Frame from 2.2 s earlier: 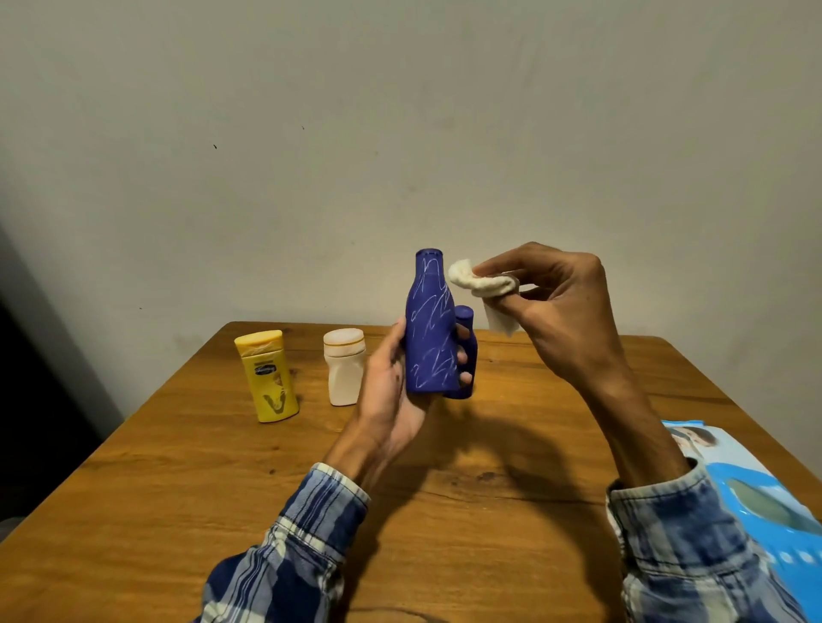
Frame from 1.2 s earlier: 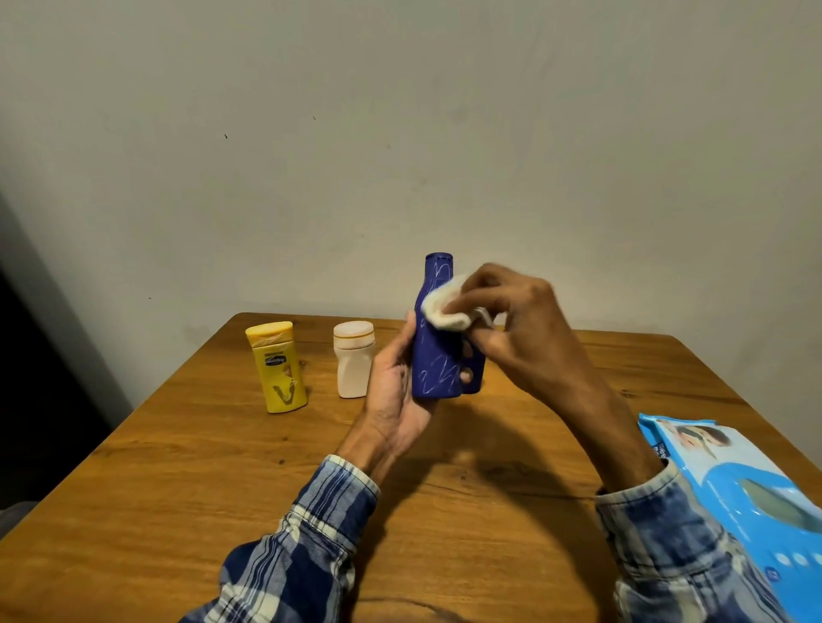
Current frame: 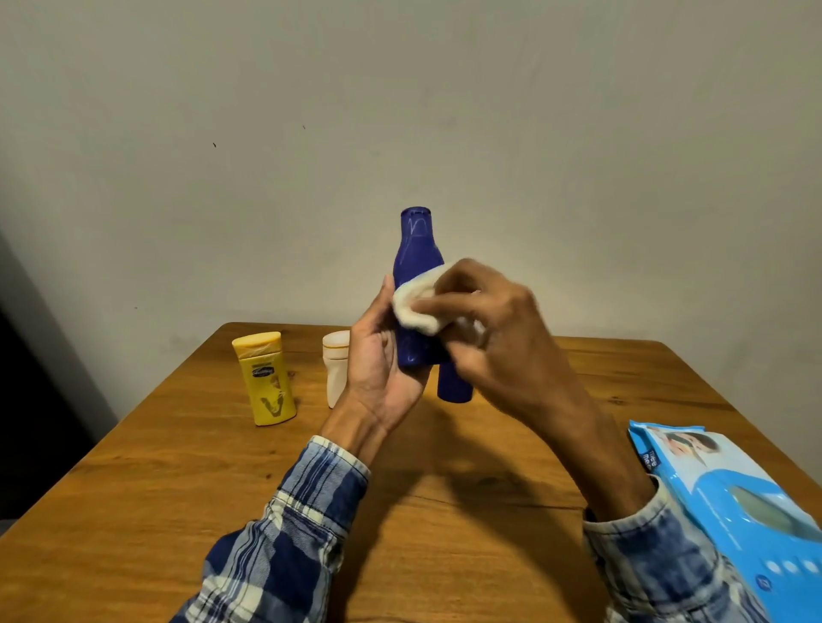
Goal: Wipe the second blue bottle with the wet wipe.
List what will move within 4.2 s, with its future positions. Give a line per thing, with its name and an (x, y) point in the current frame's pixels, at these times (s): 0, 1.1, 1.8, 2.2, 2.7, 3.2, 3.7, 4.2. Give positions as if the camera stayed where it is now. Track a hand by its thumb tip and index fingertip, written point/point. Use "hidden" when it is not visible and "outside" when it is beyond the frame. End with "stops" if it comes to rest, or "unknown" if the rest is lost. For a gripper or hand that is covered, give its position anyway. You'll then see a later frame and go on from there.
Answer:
blue plastic bottle: (419, 290) (433, 278) (406, 252) (403, 254) (403, 255) (397, 254) (411, 264) (423, 269)
white wet wipe: (421, 301) (440, 246) (413, 266) (398, 294) (424, 277) (402, 299) (430, 282) (414, 294)
left hand: (396, 282)/(440, 278) (409, 267)/(438, 257) (375, 242)/(418, 243) (374, 242)/(419, 243) (372, 241)/(413, 243) (367, 244)/(407, 243) (382, 251)/(422, 252) (407, 258)/(419, 239)
right hand: (438, 329)/(420, 302) (452, 263)/(443, 225) (426, 294)/(411, 260) (412, 303)/(403, 278) (425, 299)/(418, 273) (415, 310)/(412, 285) (431, 301)/(420, 280) (420, 300)/(414, 278)

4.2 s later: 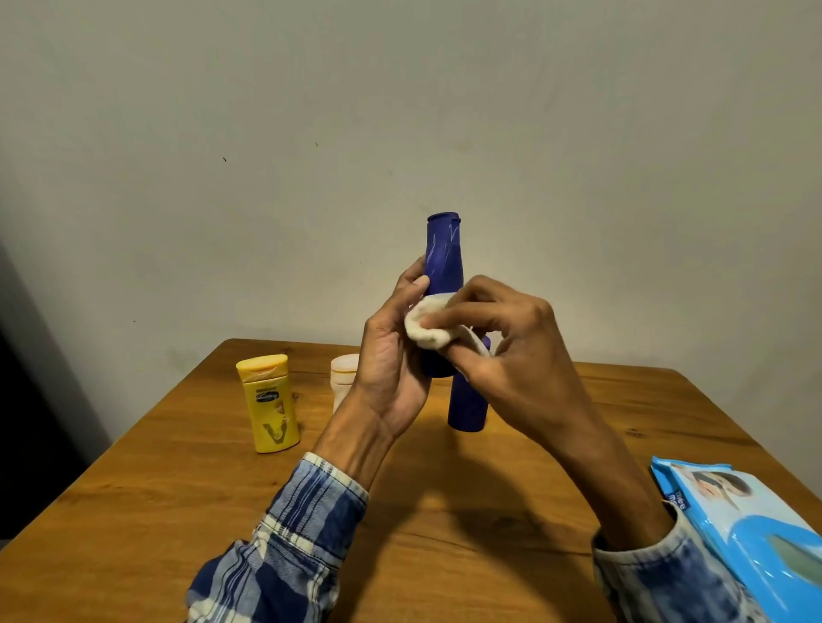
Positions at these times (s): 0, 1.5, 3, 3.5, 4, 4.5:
blue plastic bottle: (443, 294) (431, 398) (427, 389) (452, 430) (455, 446) (448, 435)
white wet wipe: (435, 322) (455, 336) (457, 337) (482, 405) (488, 399) (474, 405)
left hand: (428, 283)/(439, 263) (433, 403)/(437, 369) (439, 401)/(425, 352) (454, 423)/(469, 405) (456, 444)/(475, 427) (447, 436)/(458, 409)
right hand: (442, 329)/(436, 305) (454, 351)/(441, 328) (451, 347)/(443, 327) (483, 419)/(475, 397) stops

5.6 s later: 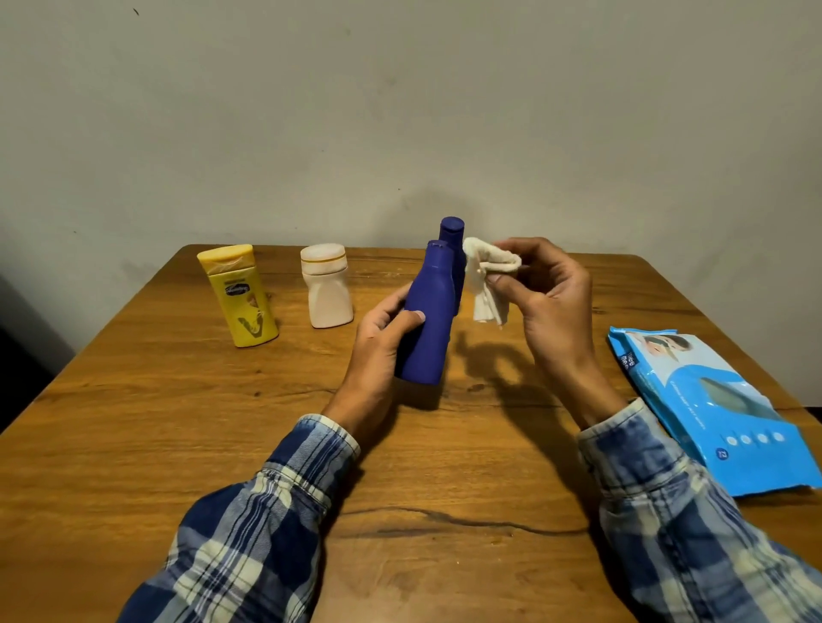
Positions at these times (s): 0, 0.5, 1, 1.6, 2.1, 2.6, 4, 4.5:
blue plastic bottle: (429, 315) (418, 313) (427, 323) (416, 311) (398, 302) (406, 308) (416, 320) (414, 323)
white wet wipe: (487, 270) (447, 288) (451, 288) (426, 319) (415, 340) (439, 304) (410, 342) (437, 296)
left hand: (424, 313)/(427, 288) (411, 309)/(420, 280) (425, 316)/(430, 285) (407, 311)/(406, 280) (389, 301)/(395, 276) (396, 299)/(408, 285) (405, 296)/(441, 304) (395, 291)/(426, 301)
right hand: (485, 278)/(492, 249) (443, 297)/(453, 272) (454, 298)/(455, 277) (436, 332)/(418, 314) (421, 344)/(408, 325) (436, 318)/(432, 293) (414, 339)/(401, 316) (444, 302)/(436, 281)

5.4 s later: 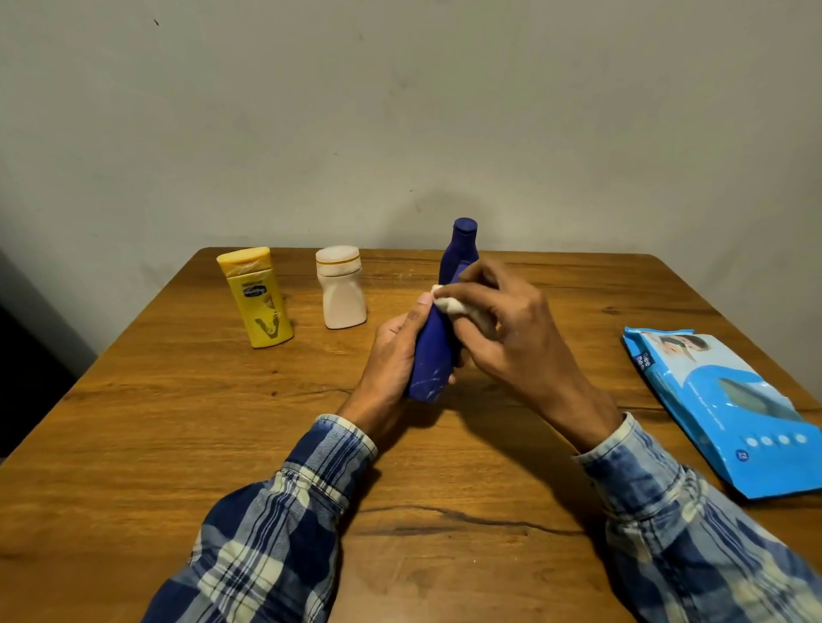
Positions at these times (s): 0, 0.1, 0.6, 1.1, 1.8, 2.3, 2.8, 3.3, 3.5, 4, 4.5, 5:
blue plastic bottle: (439, 337) (446, 333) (431, 324) (443, 337) (432, 332) (424, 324) (413, 315) (411, 319) (410, 315) (394, 311) (413, 312) (432, 331)
white wet wipe: (456, 306) (472, 285) (469, 293) (486, 280) (466, 291) (439, 331) (411, 347) (413, 352) (427, 351) (419, 355) (434, 318) (441, 302)
left hand: (429, 296)/(454, 313) (430, 296)/(454, 314) (416, 284)/(451, 299) (433, 294)/(467, 316) (428, 291)/(467, 311) (419, 289)/(450, 302) (408, 285)/(447, 301) (400, 288)/(443, 304) (391, 287)/(434, 303) (372, 285)/(421, 294) (398, 282)/(439, 295) (423, 292)/(461, 306)
right hand: (461, 310)/(452, 285) (473, 296)/(467, 270) (474, 297)/(466, 277) (489, 288)/(482, 269) (479, 295)/(468, 278) (446, 338)/(431, 323) (431, 343)/(417, 321) (427, 360)/(405, 345) (437, 353)/(417, 343) (431, 363)/(414, 355) (445, 331)/(429, 303) (452, 335)/(433, 301)

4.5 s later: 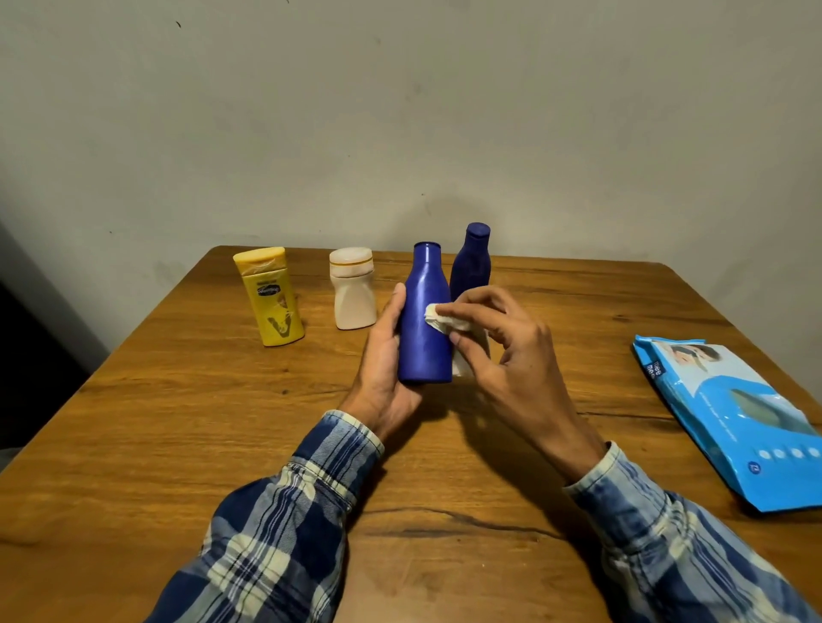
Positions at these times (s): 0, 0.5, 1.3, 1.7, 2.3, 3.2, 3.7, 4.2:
blue plastic bottle: (425, 315) (445, 334) (458, 346) (447, 334) (427, 321) (452, 338) (465, 342) (468, 333)
white wet wipe: (447, 321) (454, 306) (482, 290) (457, 307) (434, 335) (462, 302) (504, 294) (488, 291)
left hand: (412, 285)/(452, 299) (436, 296)/(473, 310) (416, 290)/(477, 307) (430, 292)/(477, 311) (415, 294)/(452, 307) (463, 326)/(461, 293) (492, 353)/(465, 303) (489, 366)/(474, 288)
right hand: (458, 335)/(443, 307) (465, 339)/(447, 305) (482, 324)/(466, 293) (476, 329)/(456, 300) (439, 362)/(422, 339) (483, 321)/(463, 295) (512, 306)/(496, 282) (500, 311)/(483, 279)

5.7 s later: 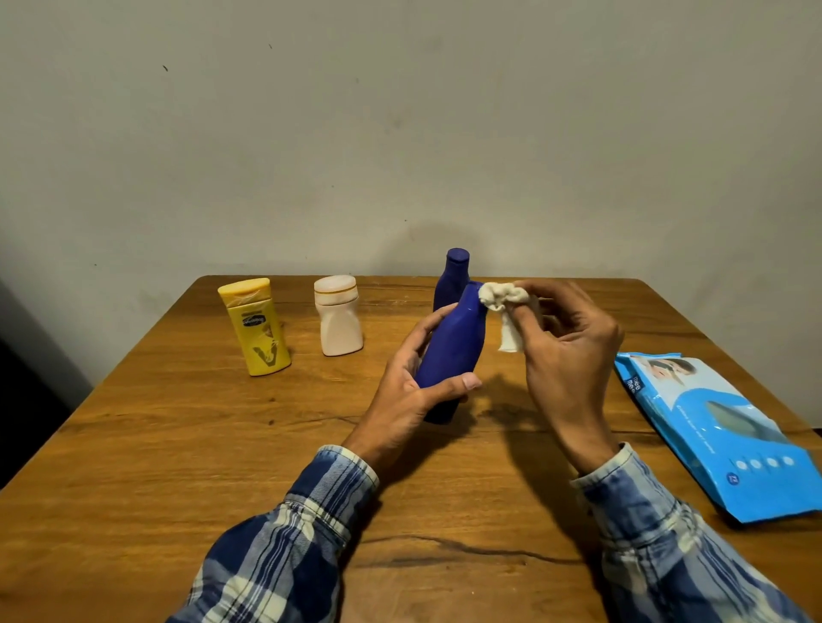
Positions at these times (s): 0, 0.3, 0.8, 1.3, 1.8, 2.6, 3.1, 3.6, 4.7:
blue plastic bottle: (453, 351) (458, 355) (447, 348) (451, 351) (449, 356) (437, 348) (424, 346) (433, 346) (425, 345)
white wet wipe: (505, 303) (504, 298) (516, 285) (474, 311) (476, 313) (477, 306) (451, 333) (462, 320) (457, 325)
left hand: (474, 384)/(450, 310) (480, 389)/(458, 313) (473, 381)/(448, 306) (473, 381)/(451, 309) (470, 385)/(455, 325) (449, 371)/(449, 323) (434, 369)/(445, 316) (436, 371)/(447, 322) (430, 371)/(438, 323)
right hand: (503, 301)/(505, 286) (512, 297)/(514, 281) (524, 294)/(518, 266) (491, 312)/(490, 281) (486, 318)/(481, 301) (484, 323)/(477, 301) (471, 345)/(456, 323) (470, 329)/(464, 304) (474, 329)/(467, 302)

